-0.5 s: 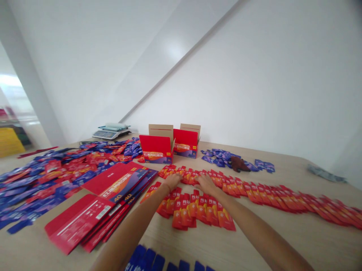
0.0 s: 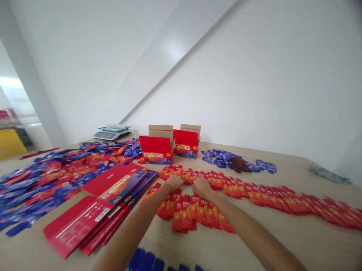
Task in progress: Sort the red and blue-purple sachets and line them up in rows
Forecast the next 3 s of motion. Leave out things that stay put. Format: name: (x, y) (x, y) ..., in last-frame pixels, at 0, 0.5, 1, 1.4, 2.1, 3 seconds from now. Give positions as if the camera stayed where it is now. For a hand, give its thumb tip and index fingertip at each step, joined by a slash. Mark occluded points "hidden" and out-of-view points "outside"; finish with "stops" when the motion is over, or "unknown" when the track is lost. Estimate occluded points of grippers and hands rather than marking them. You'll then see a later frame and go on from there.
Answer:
long row of red sachets: (239, 187) (239, 188) (241, 188) (244, 189) (238, 185) (249, 185)
left hand: (185, 187)/(184, 183) (184, 185)/(183, 181) (183, 180)/(189, 173) (213, 190)/(215, 180) (214, 188)/(214, 181) (247, 199)/(246, 189)
right hand: (193, 184)/(194, 184) (193, 183)/(196, 182) (209, 184)/(212, 176) (219, 185)/(218, 178) (239, 186)/(241, 180) (275, 192)/(271, 185)

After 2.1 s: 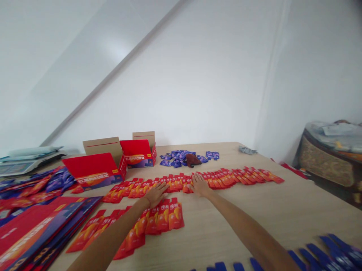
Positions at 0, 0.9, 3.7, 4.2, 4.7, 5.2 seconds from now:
left hand: (167, 194)/(169, 186) (195, 193)/(196, 183) unknown
right hand: (189, 184)/(192, 176) (215, 178)/(213, 173) (211, 184)/(208, 178) (206, 191)/(200, 187) (196, 192)/(191, 188) (156, 249)/(150, 215)

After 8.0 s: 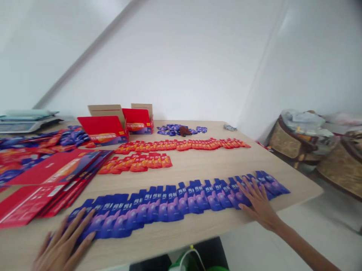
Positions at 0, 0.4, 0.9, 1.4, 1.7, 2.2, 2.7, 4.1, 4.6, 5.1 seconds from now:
row of blue-purple sachets: (175, 202) (186, 200) (186, 201) (186, 198) (186, 195) (188, 191) (187, 190) (186, 190) (188, 187) (188, 187)
left hand: (88, 236)/(93, 213) (95, 231)/(98, 210) (105, 209)/(108, 193) (116, 235)/(125, 207) (122, 214)/(127, 198) (121, 209)/(124, 191) (118, 218)/(123, 201) (107, 212)/(112, 190) (122, 209)/(129, 196) (127, 212)/(134, 191)
right hand: (240, 204)/(239, 185) (218, 212)/(211, 194) (214, 203)/(207, 187) (180, 235)/(169, 213) (162, 230)/(151, 213) (159, 232)/(150, 205) (138, 220)/(133, 202) (125, 221)/(127, 192) (149, 207)/(150, 187) (164, 214)/(159, 183)

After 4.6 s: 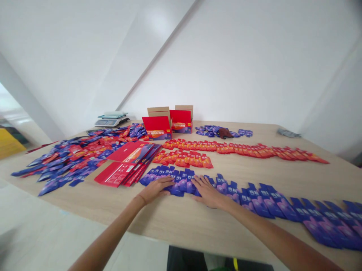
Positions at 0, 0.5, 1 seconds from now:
left hand: (172, 194)/(176, 184) (175, 197)/(180, 181) (199, 195)/(202, 184)
right hand: (193, 199)/(192, 181) (208, 211)/(201, 180) (203, 206)/(203, 178)

